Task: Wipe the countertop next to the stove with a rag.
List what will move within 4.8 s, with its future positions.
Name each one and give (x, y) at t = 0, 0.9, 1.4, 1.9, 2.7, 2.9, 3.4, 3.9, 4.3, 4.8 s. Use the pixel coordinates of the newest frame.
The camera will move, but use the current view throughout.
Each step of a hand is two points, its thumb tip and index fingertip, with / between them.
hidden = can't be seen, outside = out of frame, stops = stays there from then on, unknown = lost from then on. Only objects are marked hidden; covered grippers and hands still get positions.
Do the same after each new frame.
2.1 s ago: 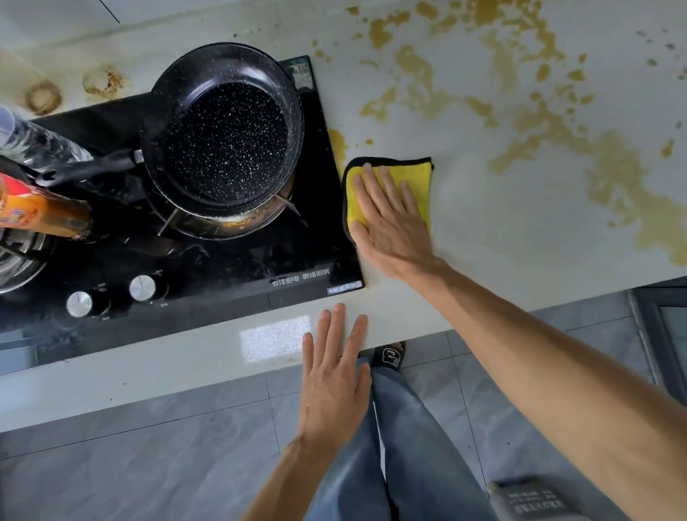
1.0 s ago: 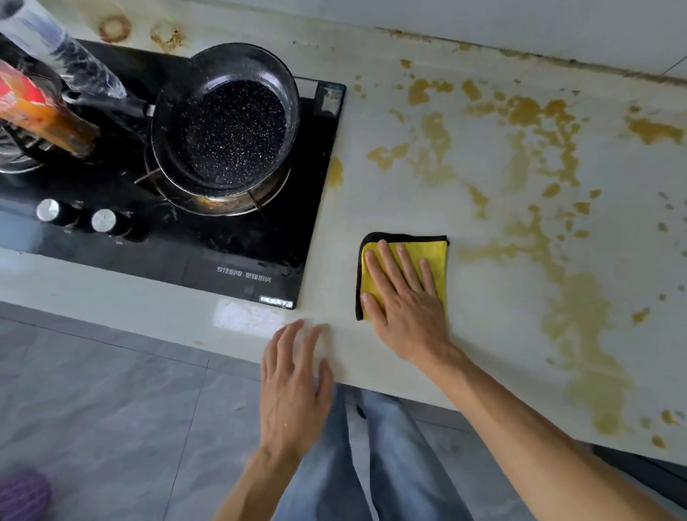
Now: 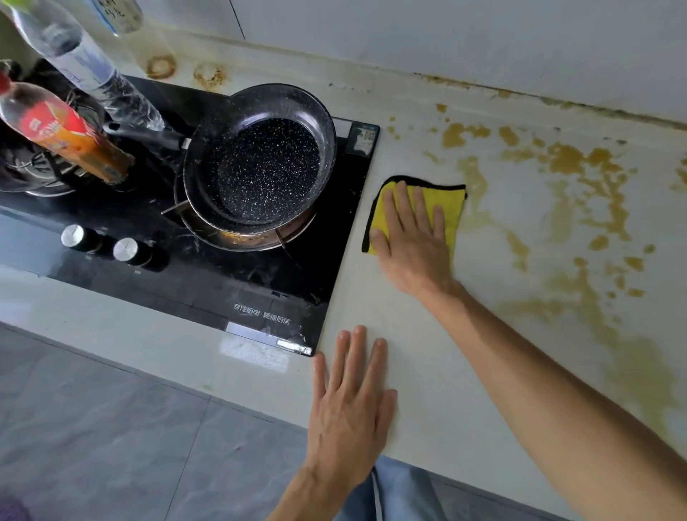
yellow rag with black trim: (414, 218) (405, 208) (409, 162) (433, 164) (433, 141) (491, 147) (534, 156) (532, 200) (542, 269) (575, 288)
left hand: (384, 390)/(374, 345) (385, 394)/(374, 341) (388, 388)/(377, 341) (411, 299)/(403, 260) (422, 258)/(410, 224) (421, 258)/(409, 224) (421, 258)/(410, 224) (422, 258)/(413, 227) (419, 281)/(409, 255) (423, 292)/(413, 258)
right hand: (377, 231)/(392, 193) (373, 224)/(378, 185) (376, 170)/(384, 134) (395, 170)/(408, 136) (403, 152)/(408, 117) (456, 152)/(474, 121) (494, 157)/(522, 129) (491, 201)/(518, 168) (499, 277)/(521, 237) (529, 292)/(556, 253)

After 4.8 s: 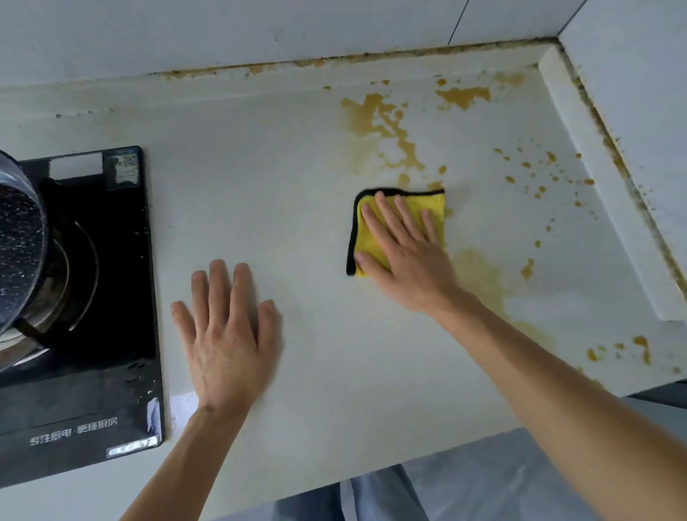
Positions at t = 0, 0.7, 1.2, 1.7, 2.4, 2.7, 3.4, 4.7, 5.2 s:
yellow rag with black trim: (397, 232) (392, 252) (398, 170) (385, 232) (371, 226) (372, 137) (392, 112) (438, 187) (459, 258)
left hand: (260, 306)/(238, 275) (260, 307)/(237, 275) (260, 306)/(236, 273) (260, 305)/(236, 273) (261, 307)/(238, 275) (291, 265)/(272, 230) (321, 245)/(302, 212) (321, 244)/(303, 214) (322, 245)/(306, 221)
right hand: (362, 254)/(370, 207) (367, 222)/(382, 204) (392, 175)/(404, 157) (355, 239)/(356, 201) (334, 237)/(346, 198) (340, 142)/(350, 108) (369, 117)/(376, 90) (414, 203)/(407, 168) (434, 279)/(425, 239)

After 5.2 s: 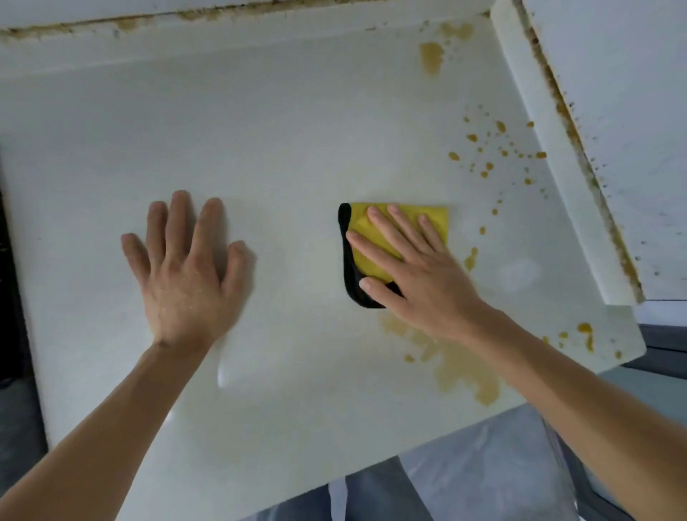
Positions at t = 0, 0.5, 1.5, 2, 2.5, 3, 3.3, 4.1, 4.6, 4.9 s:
yellow rag with black trim: (393, 254) (390, 315) (432, 354) (509, 319) (580, 324) (568, 300) (496, 325) (485, 271) (483, 264) (482, 270)
left hand: (232, 249)/(211, 220) (231, 250)/(210, 218) (347, 357)/(337, 307) (346, 360)/(337, 310) (345, 362)/(337, 311) (371, 324)/(359, 276) (374, 311)/(358, 267) stops
right hand: (366, 279)/(356, 232) (361, 339)/(353, 290) (395, 363)/(407, 316) (466, 324)/(484, 282) (537, 317)/(561, 282) (530, 296)/(552, 261) (464, 341)/(465, 294) (481, 269)/(488, 252) (445, 294)/(452, 291) (483, 252)/(476, 251)

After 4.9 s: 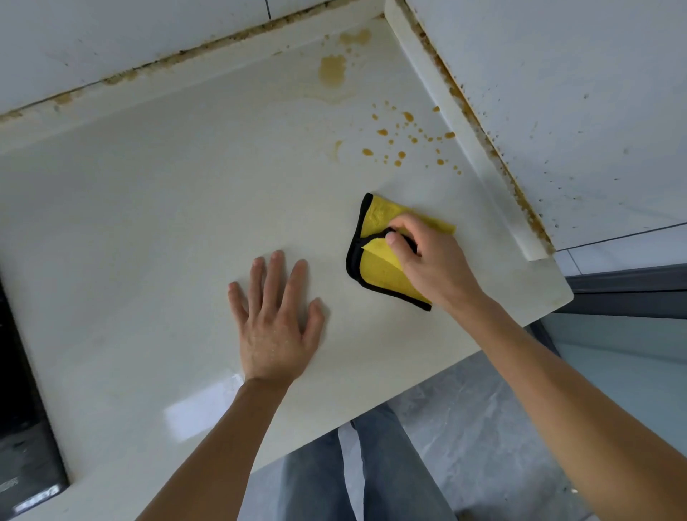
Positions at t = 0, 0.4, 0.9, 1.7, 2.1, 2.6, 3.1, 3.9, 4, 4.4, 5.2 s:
yellow rag with black trim: (396, 250) (398, 250) (433, 161) (385, 262) (385, 249) (478, 264) (523, 315) (467, 260) (467, 252) (410, 131) (417, 158)
left hand: (310, 299)/(293, 265) (309, 300)/(292, 265) (311, 301)/(293, 266) (311, 301)/(293, 265) (312, 302)/(294, 266) (311, 302)/(294, 267) (313, 305)/(297, 269) (330, 282)/(314, 244) (344, 260)/(327, 222) (345, 255)/(329, 220) (344, 253)/(320, 223)
right hand: (392, 235)/(389, 235) (398, 192)/(416, 218) (437, 39)/(461, 73) (356, 251)/(374, 249) (364, 230)/(374, 201) (459, 263)/(469, 227) (501, 315)/(512, 281) (445, 259)/(448, 224) (444, 252)/(448, 215) (379, 135)/(390, 97) (390, 174)/(388, 131)

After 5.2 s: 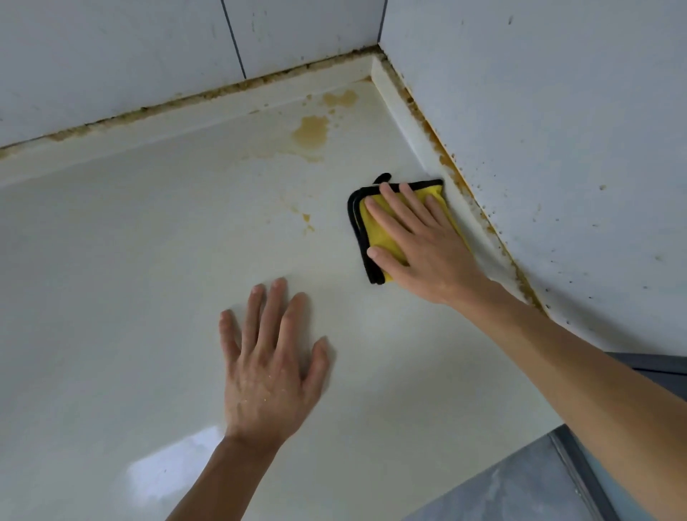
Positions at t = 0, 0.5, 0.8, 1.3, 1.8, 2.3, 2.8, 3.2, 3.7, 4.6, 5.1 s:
yellow rag with black trim: (405, 230) (405, 220) (359, 193) (301, 191) (263, 198) (311, 175) (336, 127) (314, 131) (351, 116) (432, 355) (439, 385)
left hand: (316, 338)/(291, 300) (316, 338)/(292, 299) (317, 340)/(293, 300) (315, 341)/(293, 302) (312, 339)/(287, 299) (310, 336)/(280, 296) (312, 339)/(285, 295) (312, 338)/(286, 297) (312, 338)/(284, 297) (307, 340)/(282, 299) (311, 460)/(297, 413)
right hand: (373, 247)/(373, 199) (376, 239)/(375, 188) (321, 208)/(330, 159) (265, 211)/(269, 161) (234, 229)/(220, 180) (280, 196)/(284, 148) (304, 142)/(318, 102) (289, 153)/(285, 109) (318, 120)/(354, 83) (406, 381)/(407, 322) (423, 424)/(413, 364)

